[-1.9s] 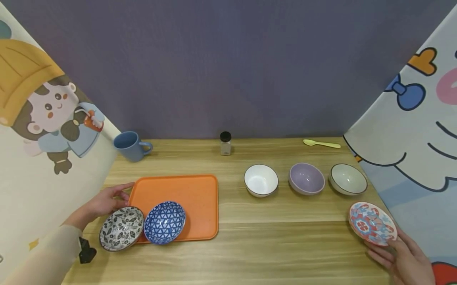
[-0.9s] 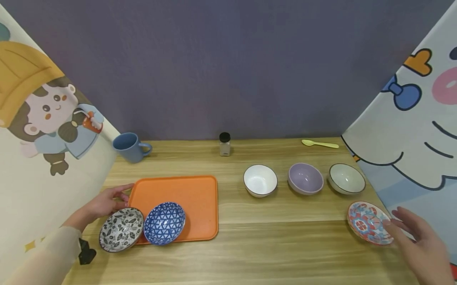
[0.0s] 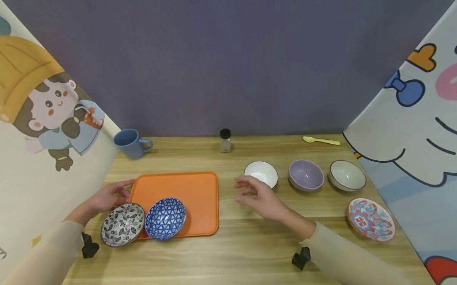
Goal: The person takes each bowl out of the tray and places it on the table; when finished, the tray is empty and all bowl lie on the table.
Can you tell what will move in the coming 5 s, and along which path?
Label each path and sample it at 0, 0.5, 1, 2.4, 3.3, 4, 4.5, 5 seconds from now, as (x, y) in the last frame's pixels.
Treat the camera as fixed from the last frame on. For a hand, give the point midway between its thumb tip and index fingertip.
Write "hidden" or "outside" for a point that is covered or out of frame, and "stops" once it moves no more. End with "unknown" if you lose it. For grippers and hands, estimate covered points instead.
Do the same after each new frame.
blue triangle-patterned bowl: (166, 219) (166, 219) (166, 219) (165, 219) (171, 213) (193, 196) (235, 184) (283, 186)
right hand: (238, 191) (202, 203) (185, 208) (177, 211) (185, 204) (210, 187) (254, 177) (305, 182)

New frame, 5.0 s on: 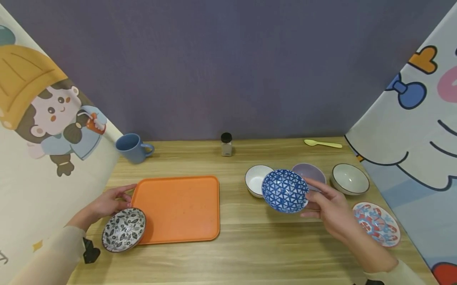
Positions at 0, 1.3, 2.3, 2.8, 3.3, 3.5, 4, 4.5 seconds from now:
blue triangle-patterned bowl: (285, 191) (313, 218) stops
right hand: (307, 186) (338, 225) (337, 227) (340, 223) (289, 196) (257, 193) (189, 200) (156, 213)

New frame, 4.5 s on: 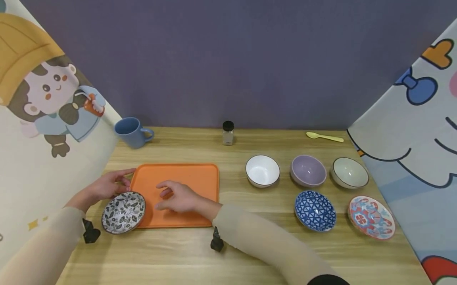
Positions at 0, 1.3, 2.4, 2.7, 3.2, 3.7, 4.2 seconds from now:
black and white floral bowl: (124, 212) (123, 212) (148, 201) (169, 194) (214, 191) (243, 198) (252, 206)
right hand: (156, 198) (136, 205) (163, 191) (185, 184) (232, 183) (262, 195) (272, 205)

